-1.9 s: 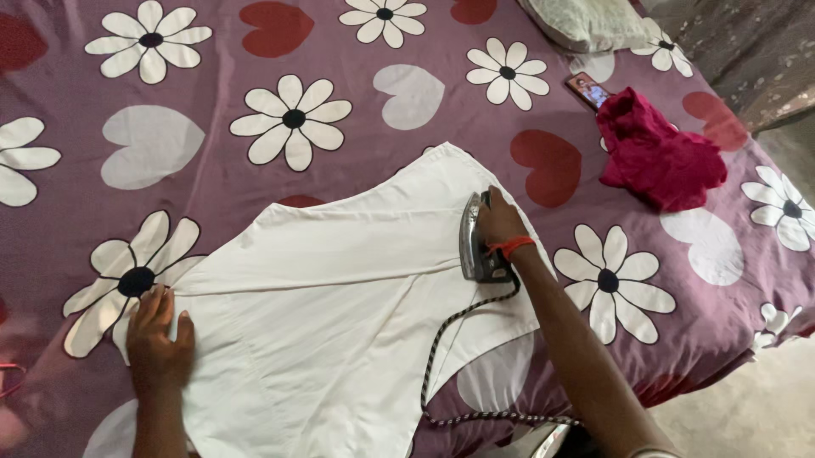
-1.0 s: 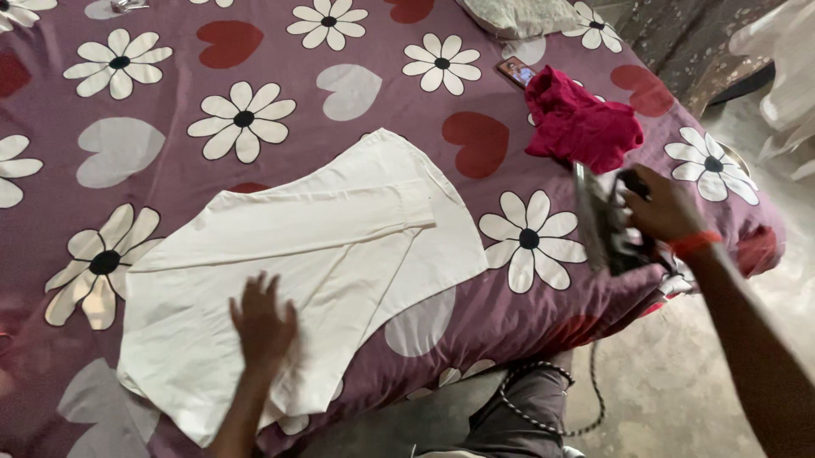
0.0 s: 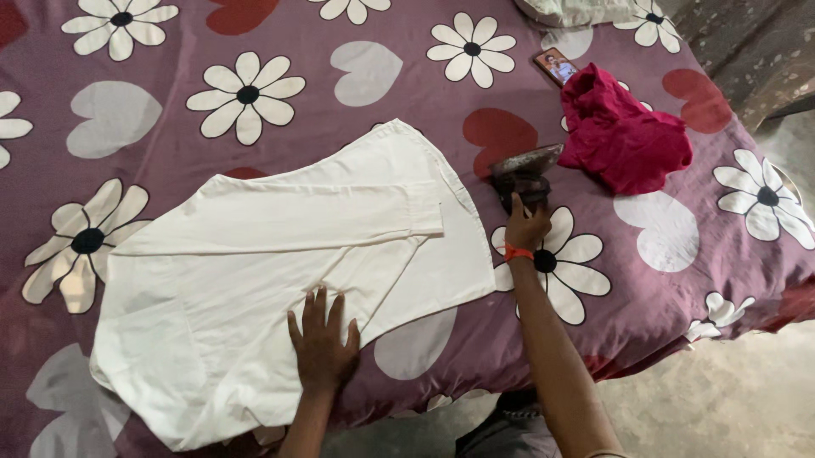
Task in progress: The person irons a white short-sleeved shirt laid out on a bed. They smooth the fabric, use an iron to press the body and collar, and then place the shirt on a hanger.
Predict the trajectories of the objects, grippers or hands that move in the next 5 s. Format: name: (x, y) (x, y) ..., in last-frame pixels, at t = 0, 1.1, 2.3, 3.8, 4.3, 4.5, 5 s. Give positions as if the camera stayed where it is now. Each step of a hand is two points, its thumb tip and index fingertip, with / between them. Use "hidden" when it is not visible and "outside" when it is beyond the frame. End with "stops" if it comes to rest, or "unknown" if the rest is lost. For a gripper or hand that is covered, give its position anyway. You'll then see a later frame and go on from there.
white button-up shirt: (287, 277) (287, 277) (276, 284) (379, 251) outside outside (259, 216)
black and silver corded iron: (523, 178) (506, 179) stops
left hand: (353, 323)/(338, 295) (328, 336)/(304, 301) (149, 399)/(132, 389) outside unknown
right hand: (514, 195)/(524, 197) (359, 366)/(361, 348) (130, 398)/(114, 393) (557, 148)/(561, 111) unknown

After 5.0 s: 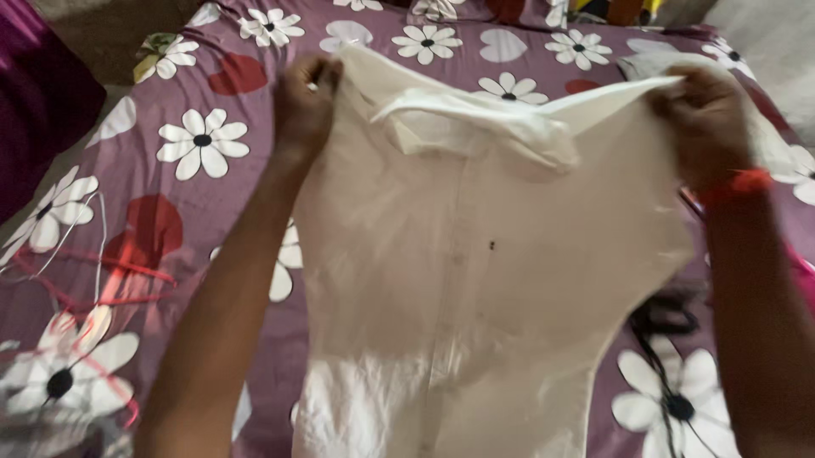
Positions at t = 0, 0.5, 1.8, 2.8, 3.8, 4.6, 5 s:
white button-up shirt: (465, 280) (425, 265) (423, 302) (413, 308) stops
black and silver corded iron: (665, 313) (665, 313) (665, 313) (665, 313) (528, 402) (449, 390) (454, 367)
left hand: (337, 65)/(333, 72) (346, 205)/(332, 187) (294, 410)/(275, 400) (416, 430)/(409, 384) (418, 444)/(410, 401) (410, 435)/(414, 396) (411, 433)/(414, 397)
right hand: (653, 97)/(658, 82) (519, 217)/(537, 202) (533, 408)/(549, 392) (640, 357)/(659, 349) (537, 373)/(544, 385) (452, 362)/(467, 331) (451, 339)/(465, 306)

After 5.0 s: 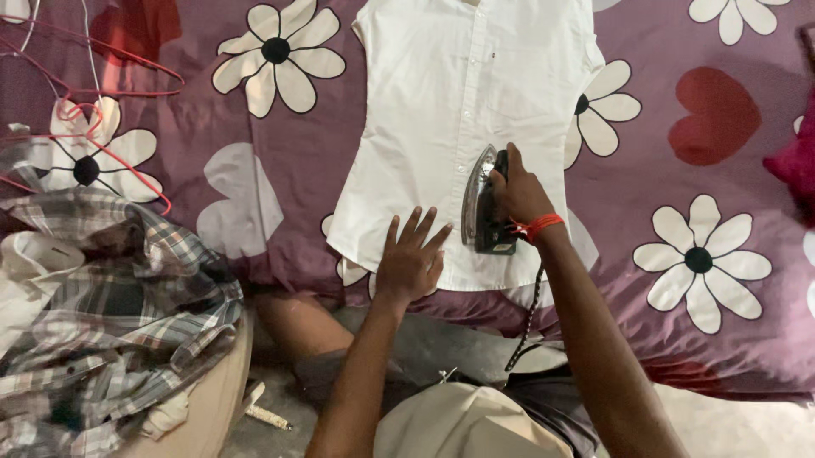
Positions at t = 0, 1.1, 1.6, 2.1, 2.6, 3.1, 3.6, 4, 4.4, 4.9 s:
black and silver corded iron: (488, 204) (491, 238) (503, 220) (520, 251) (539, 217) (540, 250) (526, 247) (504, 233) (495, 235) (481, 222)
left hand: (441, 254)/(449, 224) (446, 249)/(455, 223) (454, 249)/(466, 219) (455, 253)/(466, 224) (455, 250)/(464, 226) (456, 252)/(464, 225) (454, 251)/(461, 222) (446, 260)/(453, 228) (447, 262)/(449, 227) (446, 264)/(447, 229)
right hand: (492, 175)/(513, 144) (496, 210)/(507, 179) (509, 195)/(521, 167) (530, 224)/(544, 194) (554, 185)/(569, 160) (556, 221)/(574, 198) (535, 218)/(548, 193) (508, 206)/(518, 180) (499, 204)/(510, 178) (487, 190)/(499, 165)

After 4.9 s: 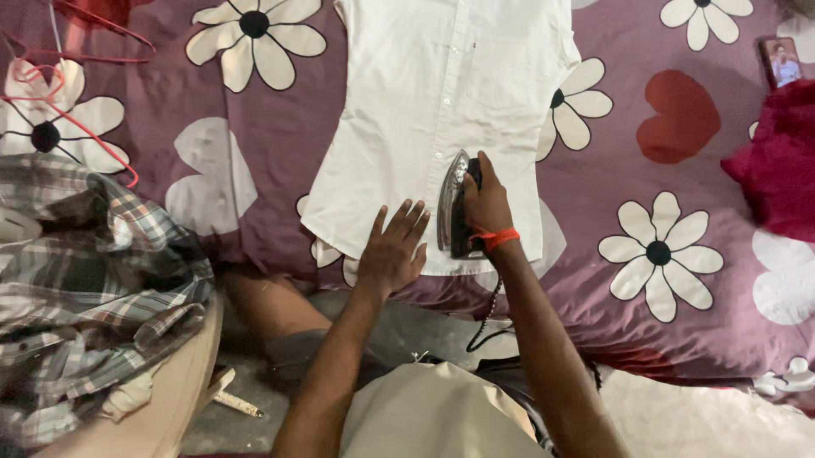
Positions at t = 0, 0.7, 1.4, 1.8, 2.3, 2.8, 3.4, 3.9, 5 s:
black and silver corded iron: (460, 207) (478, 264) (416, 239) (461, 252) (426, 252) (380, 243) (383, 250) (402, 260) (427, 183)
left hand: (423, 247)/(425, 212) (396, 248)/(390, 209) (319, 216)/(314, 185) (319, 217)/(313, 186) (314, 211)/(306, 181) (301, 219)/(304, 183) (297, 219)/(300, 188) (299, 208)/(299, 187) (347, 229)/(343, 194)
right hand: (468, 176)/(481, 152) (480, 243)/(492, 237) (406, 244)/(421, 234) (450, 253)/(469, 248) (414, 251)/(431, 246) (361, 248)/(386, 245) (364, 247)/(391, 247) (382, 259)/(407, 258) (416, 175)/(438, 169)

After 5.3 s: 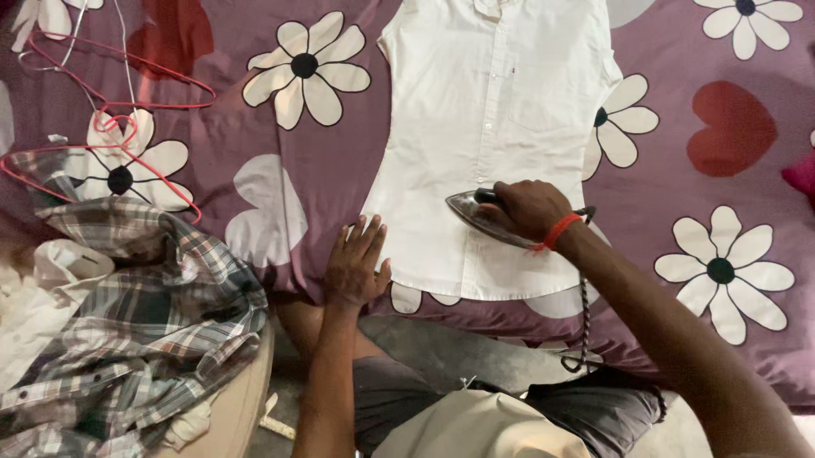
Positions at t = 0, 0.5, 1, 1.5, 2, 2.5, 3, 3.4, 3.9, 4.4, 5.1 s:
black and silver corded iron: (494, 216) (533, 243) (408, 241) (398, 194) (389, 174) (392, 166) (396, 246) (446, 148) (418, 230) (400, 180) (562, 297)
left hand: (387, 257)/(383, 223) (386, 259)/(379, 227) (358, 253)/(355, 223) (344, 250)/(339, 224) (339, 249)/(336, 230) (335, 240)/(331, 217) (345, 241)/(338, 222) (343, 242)/(340, 221) (342, 247)/(339, 225) (346, 242)/(338, 219) (384, 206)/(386, 185)
right hand: (481, 210)/(504, 204) (531, 219)/(540, 221) (421, 220)/(411, 221) (414, 169)/(402, 177) (401, 145)/(390, 153) (404, 135)/(392, 143) (411, 222)/(402, 219) (460, 120)/(450, 134) (429, 206)/(420, 200) (411, 151)/(400, 159) (589, 291)/(580, 263)

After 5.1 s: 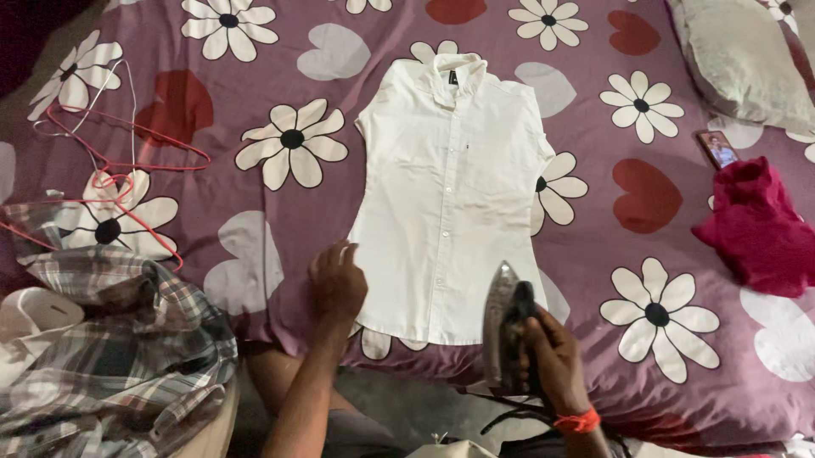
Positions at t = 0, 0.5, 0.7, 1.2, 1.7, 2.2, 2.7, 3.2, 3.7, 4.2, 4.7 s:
black and silver corded iron: (509, 331) (486, 221) (453, 218) (488, 231) (549, 288) (507, 226) (472, 184) (475, 195) (484, 195) (502, 189) (523, 187)
left hand: (357, 263)/(359, 245) (413, 268)/(404, 232) (413, 265)/(403, 230) (419, 268)/(405, 231) (472, 311)/(465, 272) (457, 270)/(452, 237) (454, 163)/(457, 146) (457, 158)/(458, 143) (462, 164)/(459, 143) (463, 165)/(463, 143) (474, 184)/(480, 159)
right hand: (529, 322)/(521, 301) (488, 216)/(491, 212) (452, 213)/(460, 210) (484, 221)/(492, 221) (545, 265)/(551, 269) (515, 207)/(521, 199) (477, 164)/(484, 144) (482, 181)/(490, 163) (494, 180)/(506, 163) (512, 172)/(525, 157) (534, 174)/(551, 161)

